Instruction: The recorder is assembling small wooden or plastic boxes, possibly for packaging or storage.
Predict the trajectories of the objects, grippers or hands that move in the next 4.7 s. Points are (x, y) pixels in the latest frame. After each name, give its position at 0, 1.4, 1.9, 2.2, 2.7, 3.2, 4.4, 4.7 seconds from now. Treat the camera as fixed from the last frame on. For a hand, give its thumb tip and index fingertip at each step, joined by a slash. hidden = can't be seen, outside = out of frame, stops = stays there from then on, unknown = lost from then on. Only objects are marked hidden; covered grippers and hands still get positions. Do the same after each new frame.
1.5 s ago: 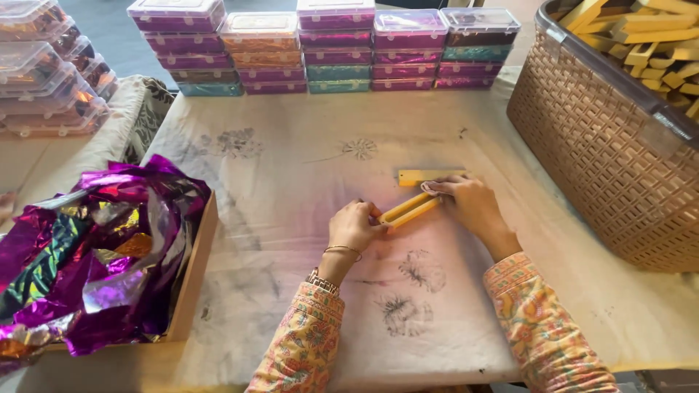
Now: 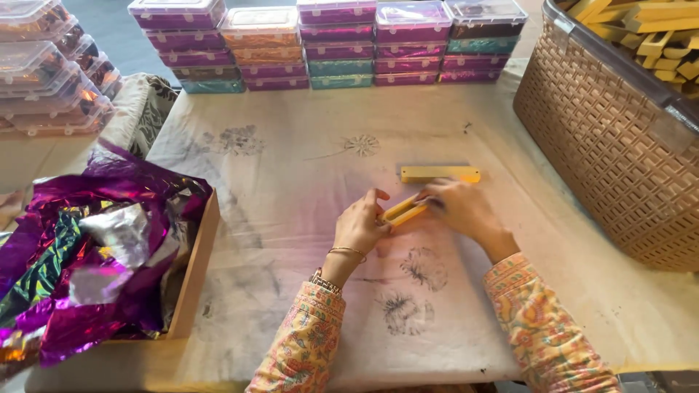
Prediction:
small pale pink cloth: (429, 200) (418, 201) (401, 200) (432, 191) (433, 188) (426, 194) (431, 193) (411, 199)
left hand: (391, 227)/(385, 199) (388, 217)/(385, 210) (389, 219)/(379, 207) stops
right hand: (425, 208)/(419, 200) (421, 209)/(411, 195) (409, 201)/(400, 192) (429, 203)/(420, 195) (431, 195)/(424, 187) (422, 206)/(414, 196) (433, 197)/(429, 189) (409, 213)/(395, 204)

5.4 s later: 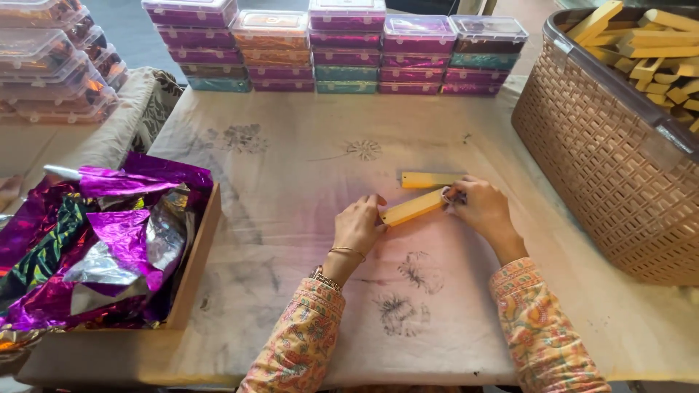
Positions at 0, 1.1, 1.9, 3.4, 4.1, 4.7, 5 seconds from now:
yellow wooden box half: (415, 206) (409, 204) (404, 210) (403, 203) (407, 206) (401, 209) (396, 211)
small pale pink cloth: (452, 196) (440, 194) (417, 207) (431, 196) (439, 191) (425, 199) (416, 209)
left hand: (387, 227)/(382, 209) (385, 218)/(384, 191) (384, 226)/(375, 210) (379, 209)/(372, 209) (381, 212)/(379, 204) (378, 226)/(373, 210) (378, 225)/(373, 210)
right hand: (446, 205)/(448, 197) (438, 197)/(432, 190) (414, 207)/(418, 206) (425, 205)/(421, 197) (439, 192)/(432, 183) (426, 206)/(418, 196) (414, 219)/(408, 209)

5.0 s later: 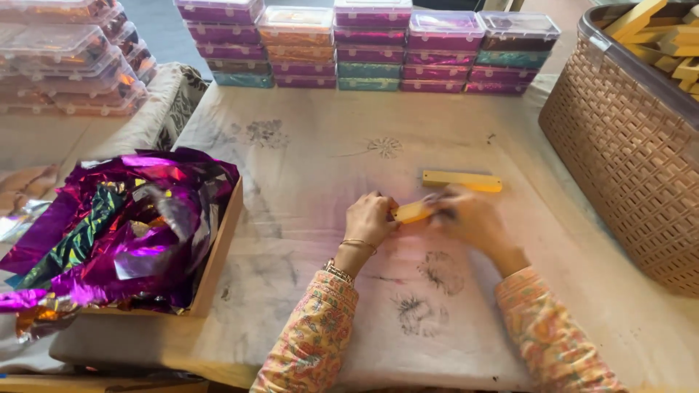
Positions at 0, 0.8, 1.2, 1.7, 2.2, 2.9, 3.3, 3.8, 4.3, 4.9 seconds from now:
yellow wooden box half: (418, 210) (389, 187) stops
yellow wooden box half: (462, 180) (442, 195) (426, 200) (425, 206) (427, 204) (447, 196) (431, 206) (440, 200) (445, 203) (433, 202)
small pale pink cloth: (439, 209) (469, 194) (442, 197) (447, 202) (451, 199) (411, 217) (442, 203) (483, 193) (487, 185) (463, 191)
left hand: (399, 223)/(395, 208) (370, 197)/(360, 181) (405, 218)/(398, 183) (405, 221)/(404, 187) (405, 222)/(404, 190) (403, 222)/(402, 190) (404, 223)/(403, 192) (402, 221)/(404, 188) (416, 225)/(410, 210) (404, 224)/(398, 212)
right hand: (436, 218)/(431, 207) (468, 199)/(462, 183) (441, 203)/(437, 185) (446, 205)/(441, 196) (451, 204)/(445, 197) (415, 225)/(402, 214) (447, 211)/(438, 207) (483, 190)/(484, 186) (492, 192)/(484, 180) (459, 200)/(453, 190)

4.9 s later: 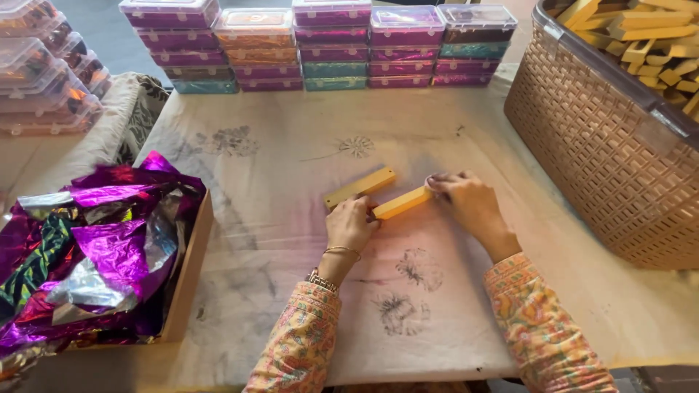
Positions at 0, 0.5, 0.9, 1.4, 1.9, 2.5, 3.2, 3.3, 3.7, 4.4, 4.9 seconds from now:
small pale pink cloth: (436, 187) (436, 189) (411, 202) (395, 209) (384, 215) (406, 202) (426, 192) (396, 206) (435, 185) (403, 203) (397, 205)
left hand: (381, 224)/(374, 212) (380, 224)/(372, 215) (378, 224)/(372, 214) (380, 223)/(372, 214) (376, 222)/(369, 212) (378, 224)/(370, 216) (387, 223)/(371, 215) (386, 221)/(371, 214) (384, 216)/(376, 218) (375, 222)/(372, 185) (374, 224)/(359, 167)
right hand: (432, 196)/(426, 186) (430, 197)/(427, 190) (409, 211)/(403, 200) (403, 220)/(391, 209) (389, 228)/(380, 214) (406, 212)/(398, 203) (424, 199)/(418, 189) (400, 215)/(392, 205) (434, 192)/(431, 185) (407, 216)/(395, 206) (400, 214)/(391, 202)

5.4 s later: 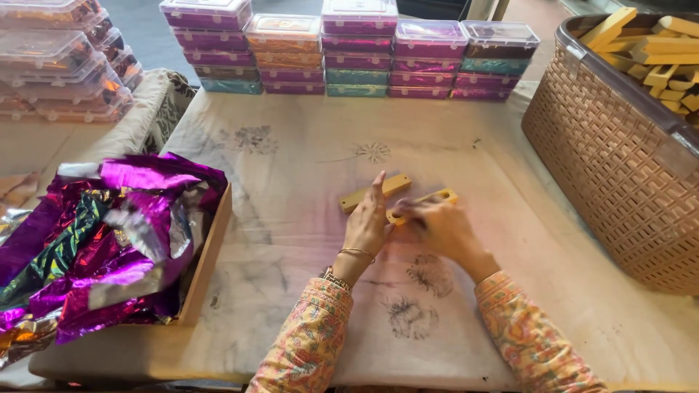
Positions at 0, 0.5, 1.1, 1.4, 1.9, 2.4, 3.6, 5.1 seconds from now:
small pale pink cloth: (405, 210) (399, 213) (427, 204) (399, 211) (406, 208) (400, 215) (423, 207) (395, 210)
left hand: (385, 225)/(380, 171) (386, 219)/(381, 171) (390, 225)/(382, 175) (389, 226)/(382, 176) (392, 225)/(382, 177) (391, 227)/(382, 179) (393, 226)/(386, 183) (387, 214)/(381, 191)
right hand: (411, 222)/(399, 206) (409, 226)/(397, 213) (426, 213)/(416, 200) (409, 225)/(396, 209) (408, 224)/(403, 210) (406, 224)/(403, 216) (419, 208)/(415, 188) (408, 225)/(393, 207)

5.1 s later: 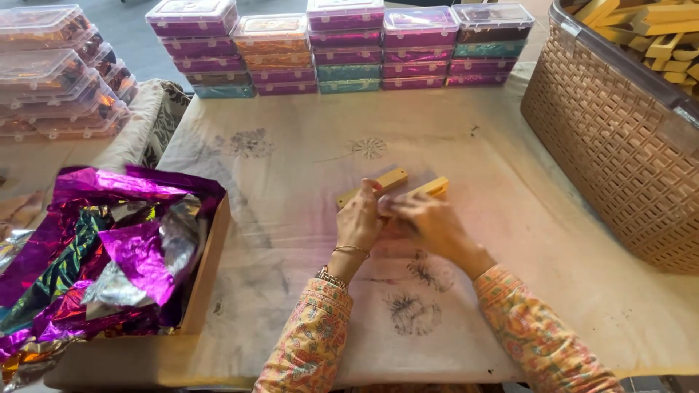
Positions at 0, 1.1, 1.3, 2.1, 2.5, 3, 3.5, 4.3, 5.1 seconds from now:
yellow wooden box half: (374, 187) (374, 187) (374, 187) (374, 187) (374, 187) (374, 187) (374, 187) (375, 184) (404, 192)
yellow wooden box half: (419, 193) (415, 193) (408, 197) (411, 193) (406, 199) (407, 196) (408, 194) (411, 196) (408, 205)
small pale pink cloth: (389, 206) (387, 211) (441, 179) (404, 202) (432, 184) (439, 184) (444, 181) (512, 184) (512, 184)
left hand: (382, 210)/(374, 187) (379, 214)/(375, 180) (383, 218)/(377, 180) (383, 218)/(377, 181) (385, 219)/(378, 181) (384, 218)/(379, 181) (384, 217)/(379, 182) (358, 200)/(356, 181) (376, 213)/(369, 175)
right hand: (402, 220)/(386, 203) (400, 222)/(385, 209) (446, 186)/(441, 182) (408, 214)/(397, 205) (434, 194)/(426, 184) (440, 189)/(437, 185) (444, 192)/(437, 186) (438, 199)/(435, 173) (434, 197)/(435, 167)

